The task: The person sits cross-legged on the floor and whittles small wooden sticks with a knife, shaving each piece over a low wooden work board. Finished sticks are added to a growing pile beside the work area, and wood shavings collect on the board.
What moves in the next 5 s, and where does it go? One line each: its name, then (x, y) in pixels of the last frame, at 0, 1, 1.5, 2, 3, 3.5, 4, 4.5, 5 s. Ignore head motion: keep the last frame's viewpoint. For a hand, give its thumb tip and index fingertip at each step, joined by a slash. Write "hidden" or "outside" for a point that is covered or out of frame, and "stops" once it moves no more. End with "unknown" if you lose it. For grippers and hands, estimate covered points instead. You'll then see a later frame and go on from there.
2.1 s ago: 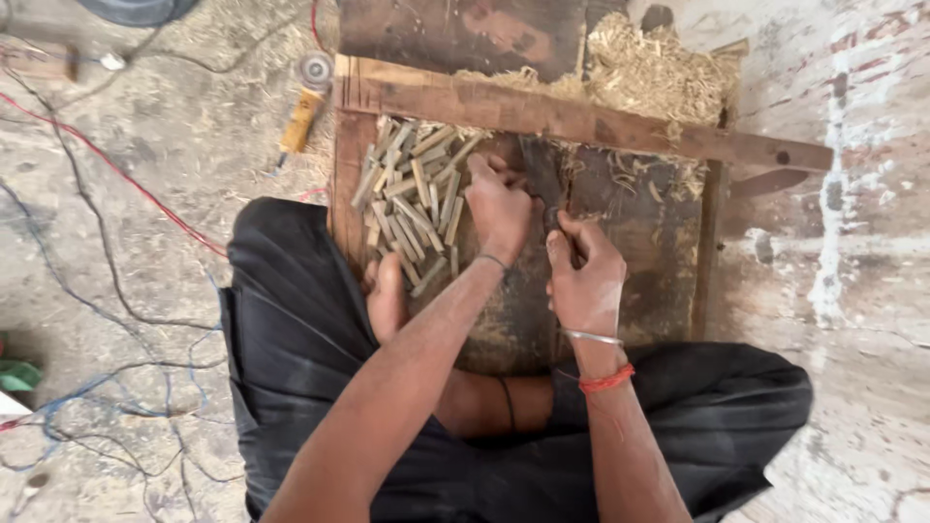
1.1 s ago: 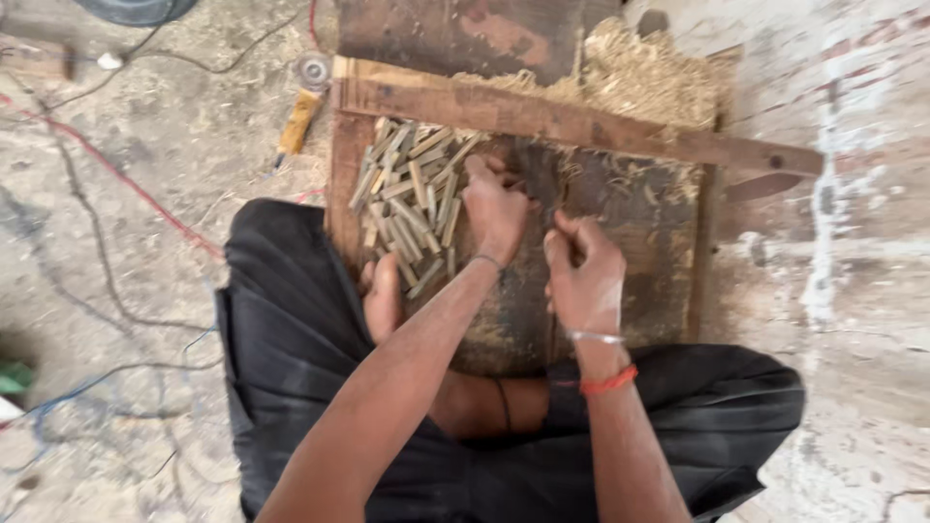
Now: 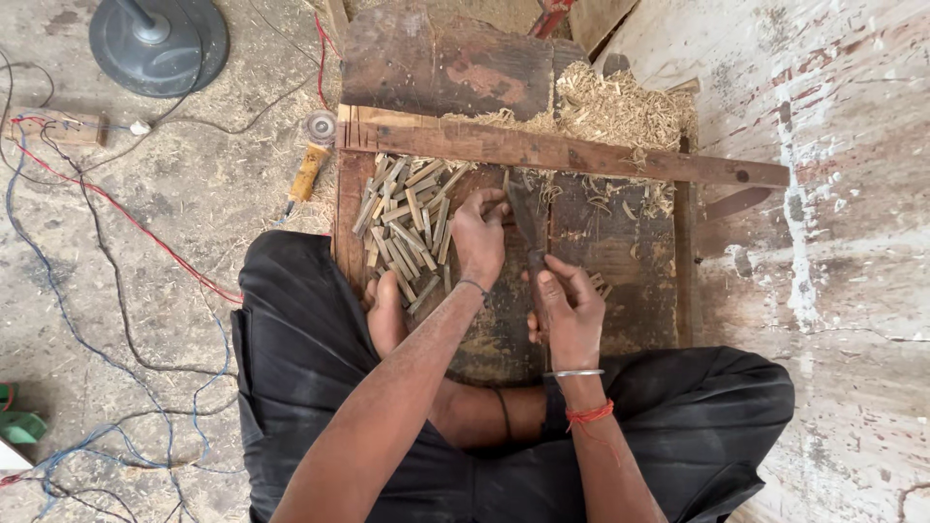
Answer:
wooden-handled knife: (533, 253) (653, 259) (638, 247) (625, 244) (618, 245) (616, 244) (608, 244) stops
small wooden stick: (455, 177) (455, 177) (455, 177) (472, 187) (508, 208) (516, 214) (511, 207) (513, 210) (515, 219)
left hand: (499, 207)/(500, 197) (560, 289)/(564, 280) (516, 231)/(523, 220) (459, 180)/(451, 173) (520, 216)/(525, 202) (506, 205)/(509, 192) (499, 202)/(495, 206) (515, 217)/(510, 204) (516, 225)/(512, 212)
right hand: (545, 273)/(543, 259) (675, 284)/(669, 263) (658, 263)/(652, 245) (643, 263)/(638, 247) (636, 263)/(630, 247) (633, 264)/(628, 248) (624, 266)/(620, 249) stops

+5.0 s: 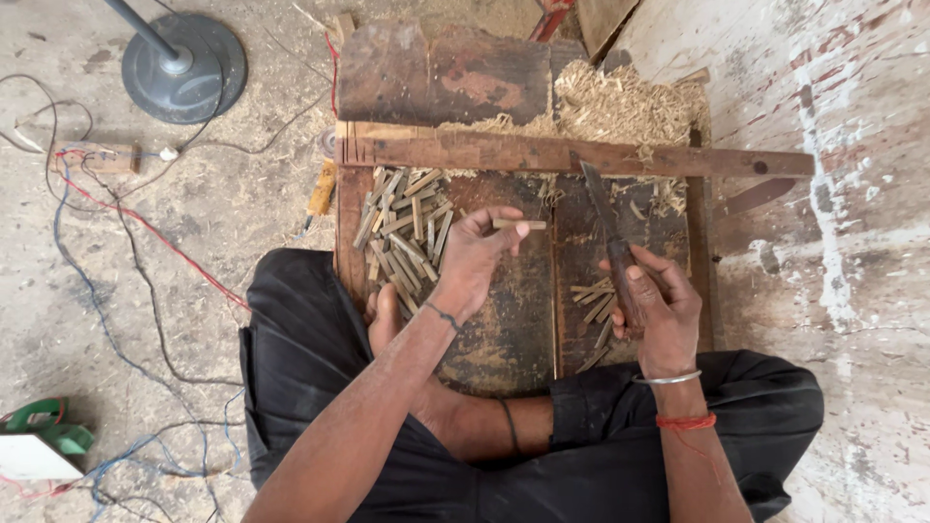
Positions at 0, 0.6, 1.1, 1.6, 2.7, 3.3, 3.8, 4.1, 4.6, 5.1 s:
wooden-handled knife: (616, 245) (616, 246) (616, 248) (568, 261) (548, 247) (555, 273) (557, 275) (555, 269) (550, 249) (553, 268)
small wooden stick: (519, 224) (518, 209) (523, 190) (526, 193) hidden (529, 195) (530, 193) (529, 189) (530, 182) (532, 193)
left hand: (522, 230)/(519, 217) (523, 222)/(517, 200) (528, 200)/(517, 199) (522, 213)/(511, 203) (518, 216)/(504, 211) (514, 221)/(504, 215) stops
right hand: (633, 269)/(630, 250) (632, 266)/(629, 248) (633, 268)/(630, 248) (572, 301)/(579, 264) (546, 272)/(556, 249) (557, 301)/(561, 280) (559, 298)/(564, 279) (558, 298)/(563, 278) (554, 276)/(556, 258) (552, 279)/(555, 262)

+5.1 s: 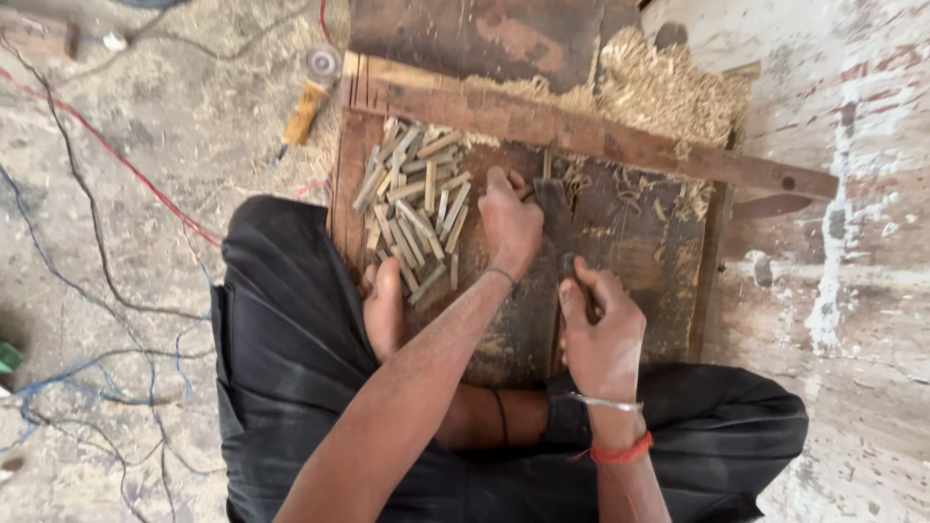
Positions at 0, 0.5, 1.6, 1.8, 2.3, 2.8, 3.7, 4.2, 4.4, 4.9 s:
wooden-handled knife: (565, 259) (566, 247) (564, 232) (562, 234) (560, 226) (562, 225) (580, 230) (614, 259) (660, 264) (665, 244)
small wooden stick: (548, 167) (546, 162) hidden hidden hidden hidden (548, 158) (542, 153) (540, 154) (526, 175)
left hand: (523, 197)/(514, 186) (526, 196)/(515, 185) (525, 190)/(514, 182) (526, 182)/(515, 172) (524, 195)/(513, 185) (530, 176)/(519, 166) (534, 179)/(531, 164) (541, 167)/(540, 159) (536, 171)/(536, 160) (522, 205)/(517, 181)
right hand: (564, 271)/(567, 252) (566, 275)/(569, 257) (563, 248)/(566, 231) (561, 253)/(566, 234) (561, 243)/(565, 226) (561, 246)/(566, 227) (592, 248)/(592, 227) (627, 285)/(628, 264) (672, 285)/(671, 262) (679, 272)/(677, 250)

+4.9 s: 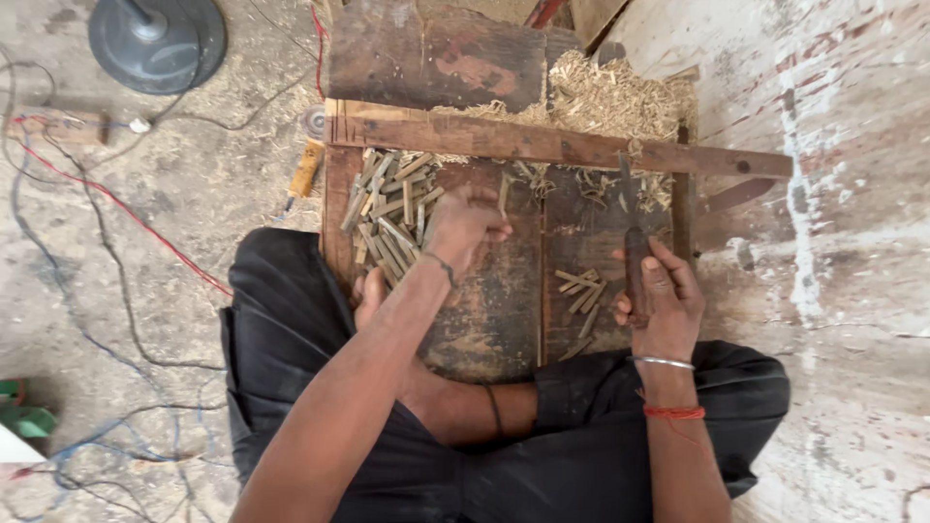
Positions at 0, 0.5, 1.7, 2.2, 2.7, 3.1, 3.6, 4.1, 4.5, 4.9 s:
wooden-handled knife: (635, 238) (630, 239) (620, 241) (538, 245) (533, 241) (531, 242) (529, 230) (575, 237) (553, 237) (540, 233)
small wooden stick: (504, 193) (576, 198) (511, 197) hidden hidden hidden hidden (519, 179) (508, 181) (508, 178)
left hand: (503, 221)/(497, 200) (570, 216)/(579, 184) (510, 217)/(504, 195) (505, 205)/(502, 199) (506, 210)/(497, 198) (509, 201)/(498, 192) (512, 206)/(504, 183) (518, 194)/(519, 182) (505, 203)/(503, 191) (507, 197)/(502, 189)
right hand: (651, 262)/(649, 243) (647, 261)/(645, 243) (629, 260)/(630, 242) (543, 265)/(545, 249) (532, 258)/(536, 241) (531, 256)/(534, 244) (529, 245)/(531, 232) (596, 241)/(589, 228) (564, 256)/(563, 239) (541, 254)/(546, 238)

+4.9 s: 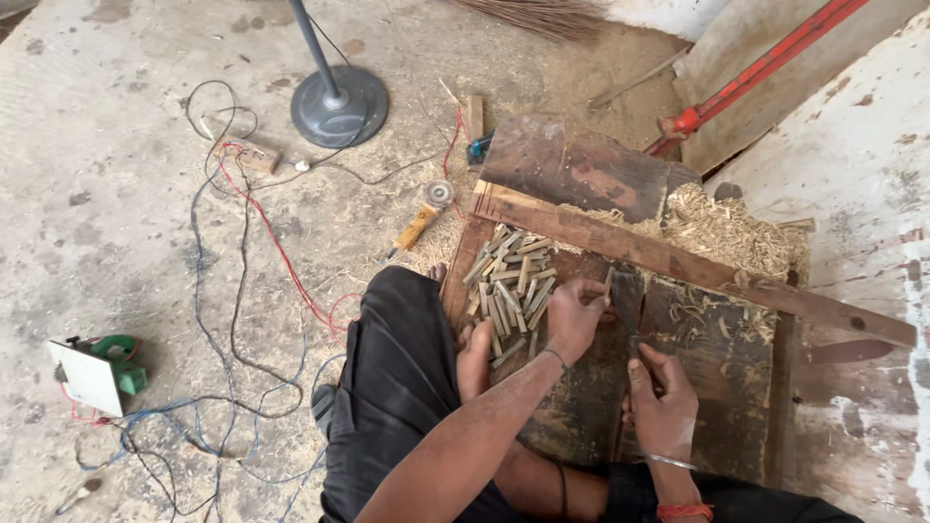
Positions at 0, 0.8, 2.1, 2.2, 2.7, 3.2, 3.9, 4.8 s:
wooden-handled knife: (634, 341) (653, 342) (666, 347) (640, 344) (626, 348) (634, 351) (630, 360) (633, 351)
right hand: (632, 361)/(638, 348) (648, 367)/(660, 351) (653, 366)/(669, 352) (637, 364)/(651, 350) (633, 370)/(635, 360) (636, 374)/(639, 363) (631, 381)/(634, 370) (637, 367)/(639, 359)

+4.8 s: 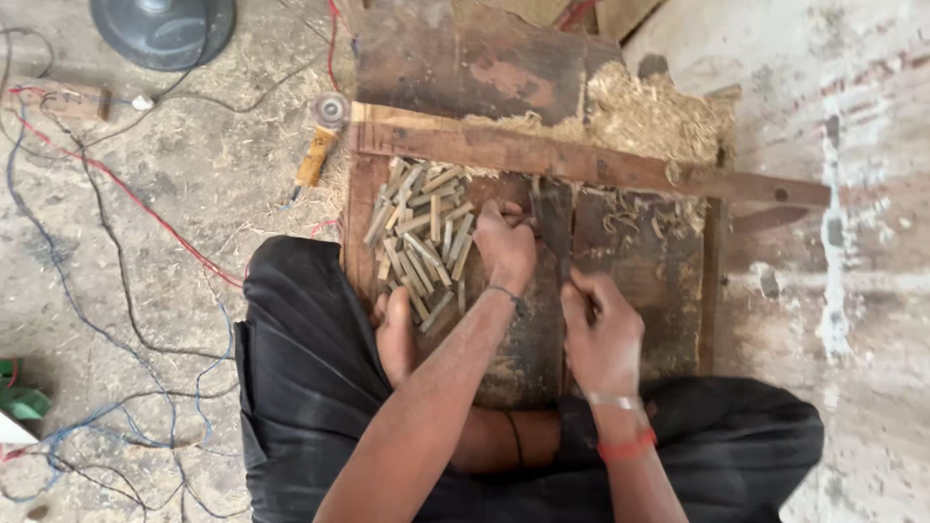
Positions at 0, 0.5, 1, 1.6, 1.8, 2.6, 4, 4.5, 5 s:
wooden-handled knife: (562, 266) (566, 294) (561, 282) (561, 275) (557, 278) (560, 270) (561, 271) (558, 243) (585, 276)
left hand: (518, 220)/(514, 209) (519, 221)/(515, 214) (516, 222)/(513, 211) (517, 227)/(513, 217) (513, 222)/(510, 211) (515, 218)/(509, 207) (519, 222)/(514, 208) (528, 210)/(517, 199) (533, 203)/(536, 187)
right hand: (568, 282)/(569, 272) (571, 316)/(568, 305) (565, 299)/(563, 289) (567, 298)/(564, 292) (562, 298)/(561, 288) (565, 290)/(562, 284) (562, 281)/(561, 275) (563, 252)/(560, 248) (598, 292)/(594, 281)

